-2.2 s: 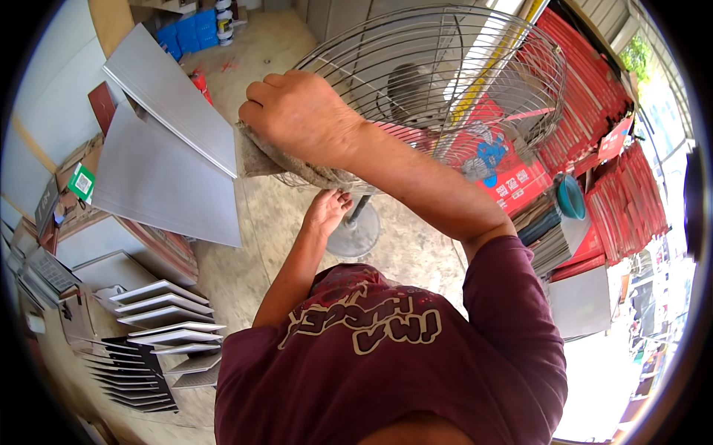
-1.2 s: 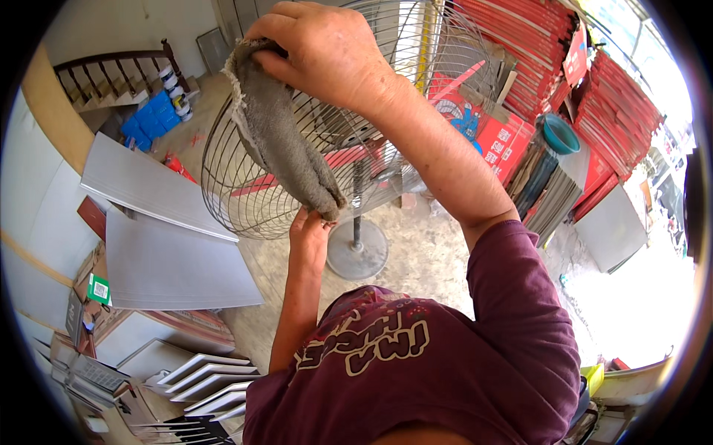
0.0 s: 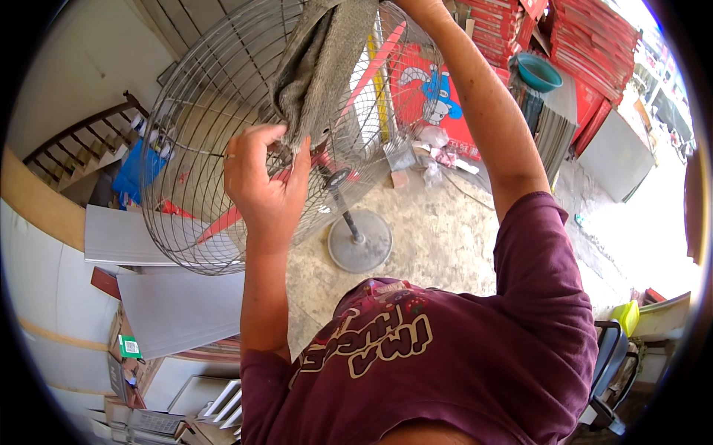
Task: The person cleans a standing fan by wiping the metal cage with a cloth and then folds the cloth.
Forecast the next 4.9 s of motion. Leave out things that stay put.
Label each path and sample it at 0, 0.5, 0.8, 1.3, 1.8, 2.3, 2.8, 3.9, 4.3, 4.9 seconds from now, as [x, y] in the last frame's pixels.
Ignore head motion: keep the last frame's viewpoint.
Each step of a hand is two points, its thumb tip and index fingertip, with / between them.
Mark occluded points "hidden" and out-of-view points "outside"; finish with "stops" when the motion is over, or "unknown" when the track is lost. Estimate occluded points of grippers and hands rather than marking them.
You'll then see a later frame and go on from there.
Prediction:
gray-brown cloth: [321, 65] [394, 42] [421, 54] [426, 104] [374, 171] [376, 156] [379, 138] [346, 122] [325, 126] [272, 148]
left hand: [304, 144]/[283, 133] [376, 82]/[381, 65] [400, 73]/[408, 60] [412, 86]/[418, 85] [406, 116]/[409, 117] [410, 106]/[416, 108] [413, 78]/[422, 77] [356, 48]/[362, 42] [299, 67]/[303, 55] [206, 134]/[194, 131]
right hand: outside [425, 14]/[425, 12] [445, 50]/[443, 46] [434, 113]/[432, 116] [357, 197]/[353, 199] [342, 196]/[337, 194] [347, 182]/[341, 180] [340, 171]/[334, 171] [333, 176]/[328, 172] [314, 191]/[312, 182]

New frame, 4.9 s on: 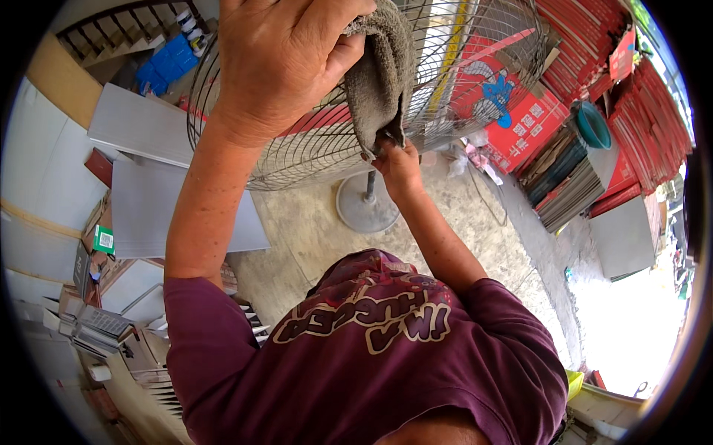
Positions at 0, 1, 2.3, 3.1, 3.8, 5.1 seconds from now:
gray-brown cloth: [380, 76] [289, 165] [265, 217] [275, 188] [247, 170] [357, 46]
left hand: [358, 19]/[370, 4] [222, 187]/[209, 185] [320, 174]/[328, 173] [330, 181]/[330, 182] [319, 179]/[320, 171] [344, 160]/[338, 155]
right hand: [380, 138]/[379, 128] [377, 139]/[375, 135] [232, 215]/[226, 215] [218, 181]/[214, 181] [195, 139]/[187, 138] outside

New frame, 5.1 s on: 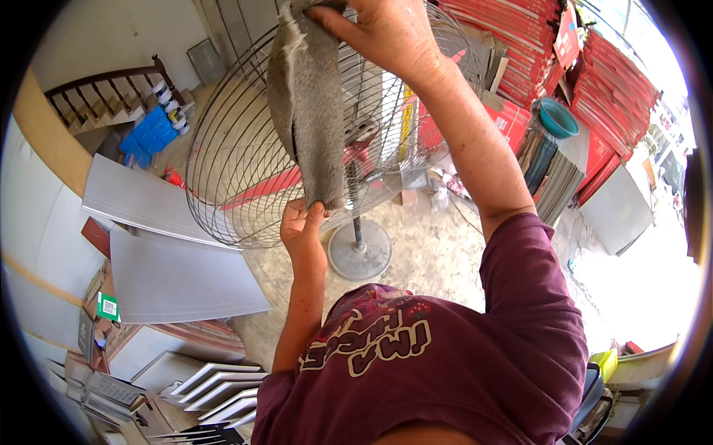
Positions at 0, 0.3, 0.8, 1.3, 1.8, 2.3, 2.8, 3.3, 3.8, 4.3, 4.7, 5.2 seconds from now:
gray-brown cloth: [311, 109] [355, 88] [405, 79] [441, 79] [460, 98] [449, 128] [443, 152] [458, 138] [464, 114] [443, 91] [416, 97] [364, 118]
left hand: [320, 205]/[315, 203] [331, 188]/[321, 184] [363, 160]/[356, 150] [406, 112]/[412, 100] [446, 109]/[460, 102] [449, 109]/[461, 104] [471, 108]/[477, 108] [489, 94]/[491, 97] [502, 67]/[502, 65] [465, 44]/[475, 39] [406, 59]/[423, 44] [310, 106]/[323, 89]
right hand: [325, 6]/outside outside [459, 15]/[456, 6] [484, 54]/[486, 49] [483, 92]/[485, 91] [456, 143]/[455, 142] [415, 179]/[411, 181] [426, 173]/[422, 175] [426, 150]/[423, 153] [424, 141]/[422, 139] [423, 140]/[425, 132] [411, 143]/[415, 134]

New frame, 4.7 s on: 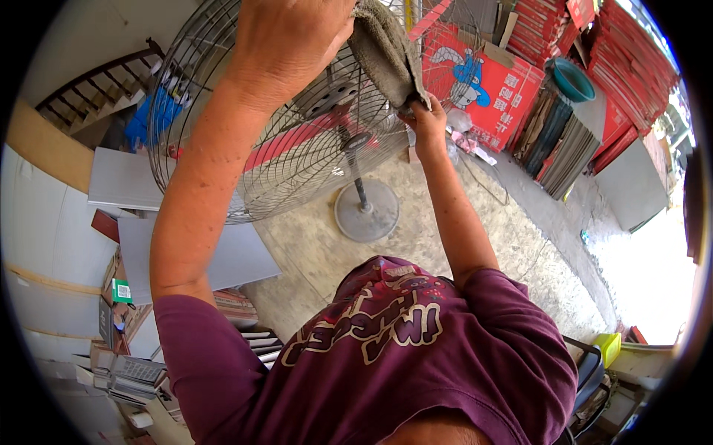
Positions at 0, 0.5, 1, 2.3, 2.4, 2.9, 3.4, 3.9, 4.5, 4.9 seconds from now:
gray-brown cloth: [388, 53] [324, 84] [275, 142] [261, 216] [249, 232] [243, 238] [238, 237] [232, 223] [251, 183] [269, 148]
left hand: [347, 12]/outside [239, 88]/[237, 71] [205, 177]/[189, 173] [287, 214]/[288, 213] [292, 210]/[294, 211] [299, 202]/[301, 208] [291, 206]/[295, 205] [284, 205]/[286, 207] [286, 199]/[283, 193] [290, 188]/[286, 185]
right hand: [410, 99]/[412, 90] [394, 104]/[399, 94] [372, 115]/[375, 100] [234, 218]/[222, 218] [226, 232]/[217, 233] [224, 234]/[217, 237] [214, 230]/[210, 229] [209, 212]/[200, 210] [228, 158]/[213, 154] [270, 104]/[254, 99]

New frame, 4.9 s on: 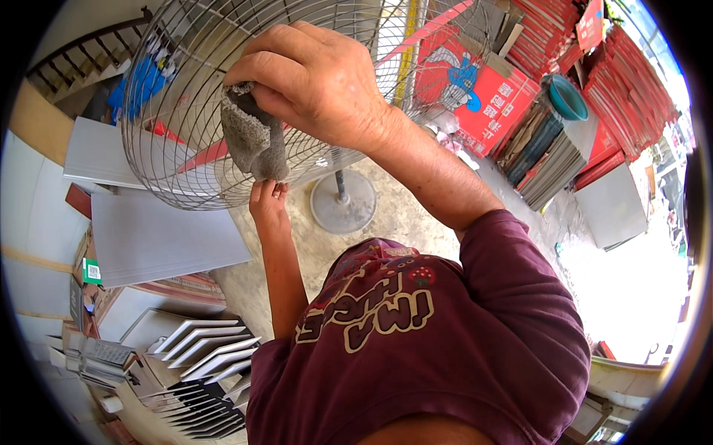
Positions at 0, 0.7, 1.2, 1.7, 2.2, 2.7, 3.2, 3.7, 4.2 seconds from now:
gray-brown cloth: [255, 133] [351, 82] [408, 79] [429, 89] [429, 113] [414, 134] [424, 142] [418, 128] [436, 97]
left hand: [271, 177]/[268, 174] [303, 159]/[301, 158] [338, 142]/[331, 142] [369, 142]/[360, 136] [389, 145]/[379, 138] [406, 124]/[411, 113] [457, 103]/[462, 103] [468, 82]/[473, 84] [485, 52]/[494, 52]
right hand: [265, 85]/[248, 77] [416, 26]/[414, 11] [469, 34]/[473, 21] [480, 54]/[485, 46] [470, 87]/[472, 83] [429, 135]/[428, 134] [394, 158]/[389, 158] [386, 146]/[380, 147] [395, 129]/[391, 129]

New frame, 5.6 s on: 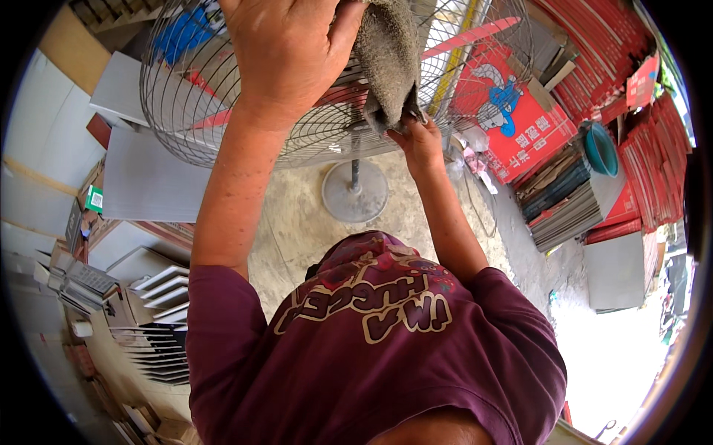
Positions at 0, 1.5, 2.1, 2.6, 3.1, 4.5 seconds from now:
gray-brown cloth: [390, 61] [265, 152] [265, 167] [270, 173] [262, 171] [222, 131]
left hand: outside [225, 167]/[221, 167] [272, 166]/[276, 167] [299, 166]/[306, 169] [319, 161]/[322, 164] [277, 153]/[278, 149]
right hand: [405, 116]/[404, 107] [310, 133]/[308, 122] [241, 167]/[229, 166] [230, 173]/[222, 175] [222, 170]/[217, 169] [172, 110]/[155, 114]

